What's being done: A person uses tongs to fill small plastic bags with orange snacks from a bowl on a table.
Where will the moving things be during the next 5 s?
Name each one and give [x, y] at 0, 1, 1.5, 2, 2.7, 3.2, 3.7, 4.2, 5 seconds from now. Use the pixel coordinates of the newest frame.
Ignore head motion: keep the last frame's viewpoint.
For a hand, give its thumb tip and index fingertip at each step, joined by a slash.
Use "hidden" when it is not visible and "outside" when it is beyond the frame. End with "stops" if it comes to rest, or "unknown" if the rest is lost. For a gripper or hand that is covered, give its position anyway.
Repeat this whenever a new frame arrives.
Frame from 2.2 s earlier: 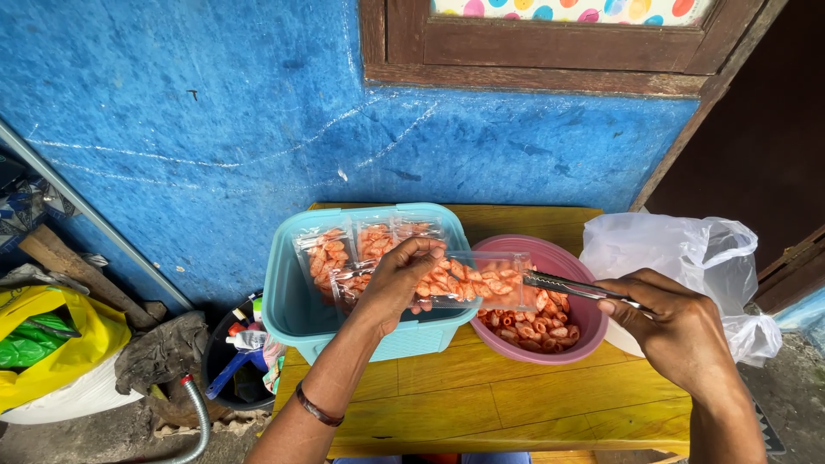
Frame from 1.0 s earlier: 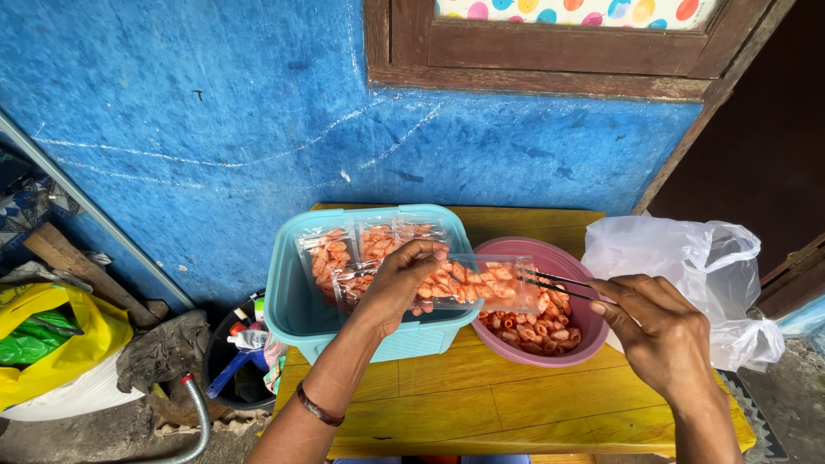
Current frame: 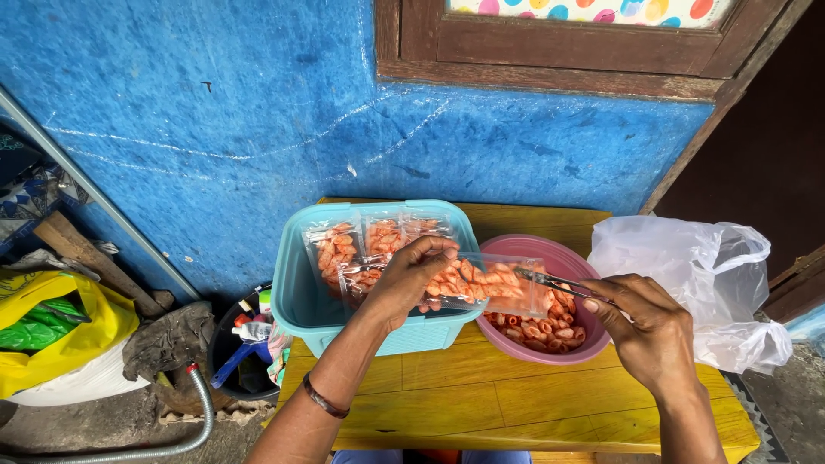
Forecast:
metal tongs: [575, 289] [565, 286] [573, 287] [589, 289] [571, 285] [598, 300] [582, 299] [587, 295] [587, 290]
right hand: [588, 304]/[583, 282] [583, 305]/[575, 281] [587, 308]/[584, 282] [607, 305]/[608, 285] [585, 302]/[580, 290] [617, 322]/[616, 296] [595, 317]/[590, 294] [607, 311]/[600, 290] [608, 311]/[604, 286]

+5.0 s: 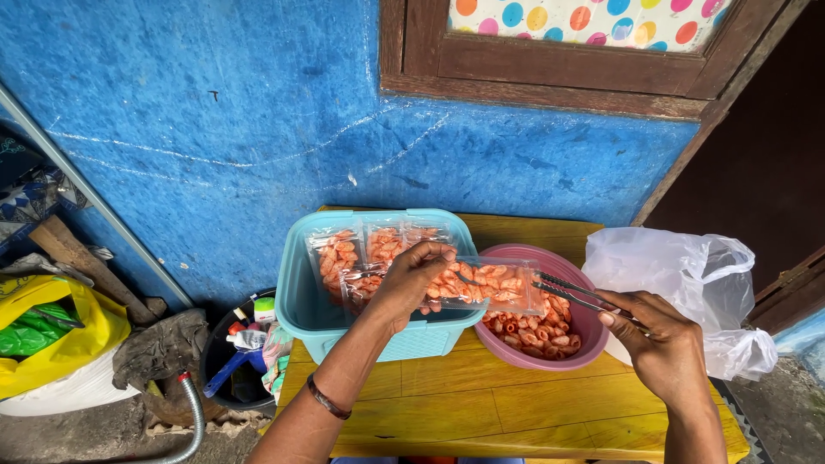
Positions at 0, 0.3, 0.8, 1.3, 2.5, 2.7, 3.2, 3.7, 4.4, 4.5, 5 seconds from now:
metal tongs: [583, 296] [573, 303] [603, 299] [583, 307] [581, 304] [580, 295] [594, 286] [592, 301] [627, 322] [660, 349] [676, 427]
right hand: [603, 316]/[599, 292] [586, 317]/[578, 296] [620, 316]/[617, 293] [606, 318]/[598, 305] [593, 323]/[592, 304] [593, 317]/[589, 292] [607, 307]/[605, 288] [611, 322]/[607, 309] [644, 338]/[639, 323] [675, 369]/[672, 350] [693, 452]/[697, 432]

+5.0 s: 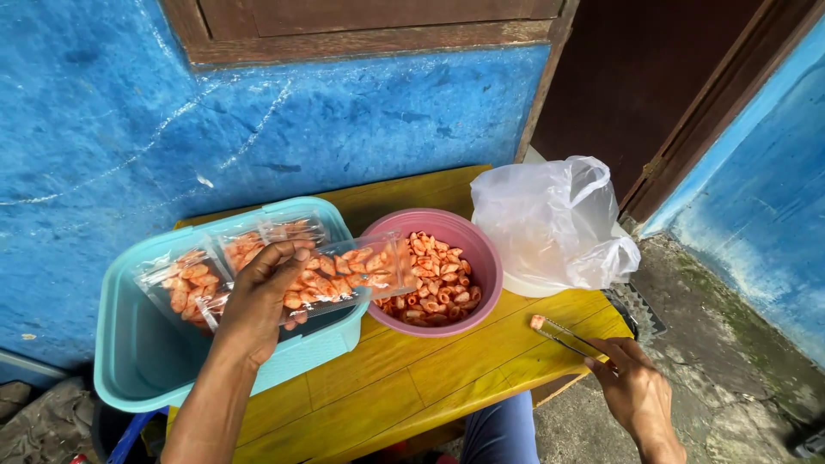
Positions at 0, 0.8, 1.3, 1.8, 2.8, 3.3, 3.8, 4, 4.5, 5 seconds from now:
metal tongs: [574, 342] [466, 265] [459, 252] [462, 255] [451, 253] [447, 254] [460, 241] [458, 243] [460, 241] [477, 234]
right hand: [589, 360]/[590, 340] [486, 287]/[482, 259] [479, 275]/[472, 248] [486, 269]/[480, 247] [475, 268]/[468, 243] [466, 269]/[460, 240] [483, 264]/[480, 236] [477, 261]/[472, 239] [464, 251]/[464, 244] [490, 252]/[491, 232]

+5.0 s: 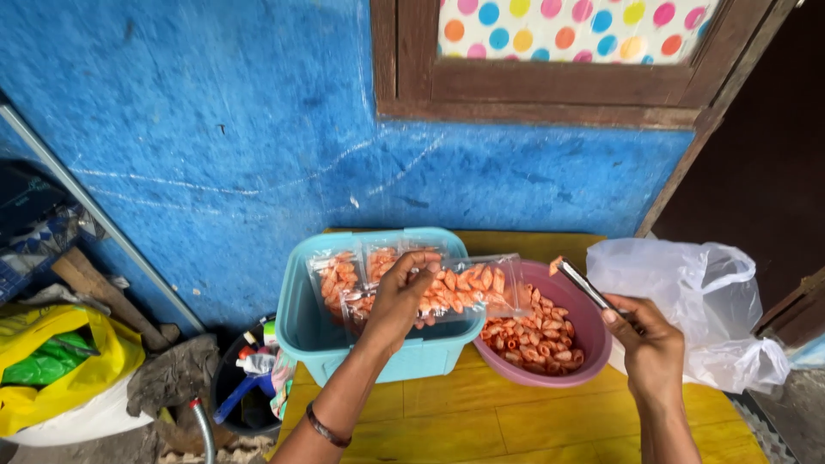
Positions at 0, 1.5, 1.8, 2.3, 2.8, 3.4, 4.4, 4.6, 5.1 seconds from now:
metal tongs: [593, 294] [585, 299] [577, 301] [573, 293] [567, 314] [545, 333] stops
clear bag of orange snacks: [467, 287] [469, 290] [470, 294] [470, 290] [464, 282] [467, 281] [428, 277] [422, 293] [422, 290]
left hand: [435, 267]/[442, 264] [439, 264]/[443, 266] [439, 267]/[445, 268] [440, 266]/[448, 268] [433, 262]/[439, 261] [436, 260]/[440, 251] [435, 241]/[449, 234] [422, 257]/[430, 253] [375, 287]/[371, 286]
right hand: [604, 314]/[608, 295] [602, 315]/[593, 292] [592, 315]/[583, 291] [583, 307]/[579, 281] [578, 328]/[578, 306] [544, 295]/[531, 296] [459, 246]/[455, 250] [441, 258]/[444, 262] [437, 268]/[439, 273]

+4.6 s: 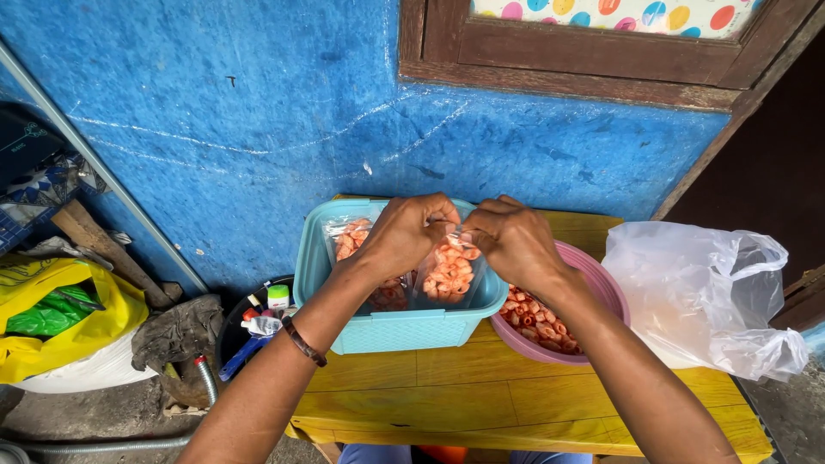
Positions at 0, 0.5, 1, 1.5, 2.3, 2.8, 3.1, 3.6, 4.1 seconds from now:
clear bag of orange snacks: [449, 268] [442, 263] [442, 266] [445, 270] [486, 270] stops
clear bag of orange snacks: [391, 293] [385, 280] [390, 268] [393, 274] [398, 278] stops
left hand: [449, 231]/[458, 227] [389, 259]/[384, 257] [392, 236]/[403, 229] [395, 241]/[402, 227] [529, 231]/[525, 230] [544, 251]/[551, 245] [542, 255]/[549, 251] [546, 256]/[550, 253] [558, 257]/[557, 247]
right hand: [468, 232]/[471, 237] [459, 242]/[460, 248] [455, 246]/[450, 239] [460, 247]/[455, 237] [757, 304]/[746, 290] [682, 307]/[684, 299] [689, 303]/[689, 302] [743, 297]/[730, 285] outside

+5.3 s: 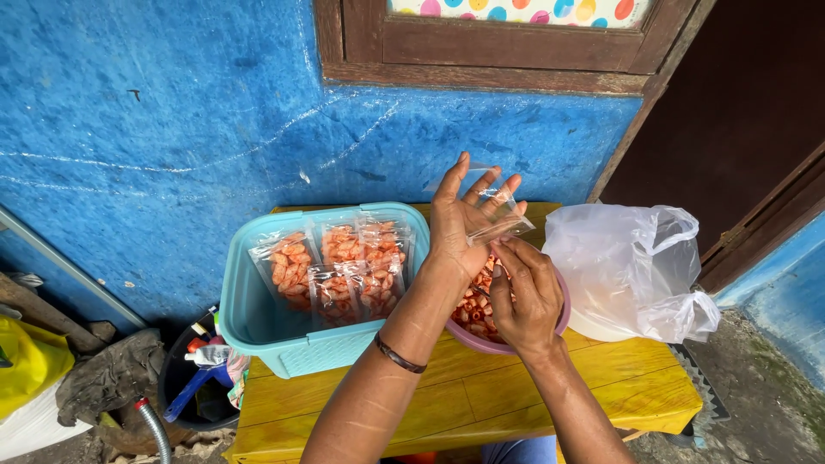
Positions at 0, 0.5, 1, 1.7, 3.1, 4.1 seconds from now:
empty clear plastic bag: [487, 206] [482, 207] [461, 199] [454, 209] [383, 220] [391, 231]
left hand: [472, 158]/[472, 156] [477, 167]/[475, 169] [453, 175]/[447, 161] [438, 177]/[441, 168] [374, 196]/[385, 199] [378, 208]/[389, 211]
right hand: [504, 266]/[493, 243] [503, 256]/[487, 244] [490, 256]/[488, 258] [472, 264]/[473, 238] [516, 313]/[521, 298] [528, 309]/[513, 296]

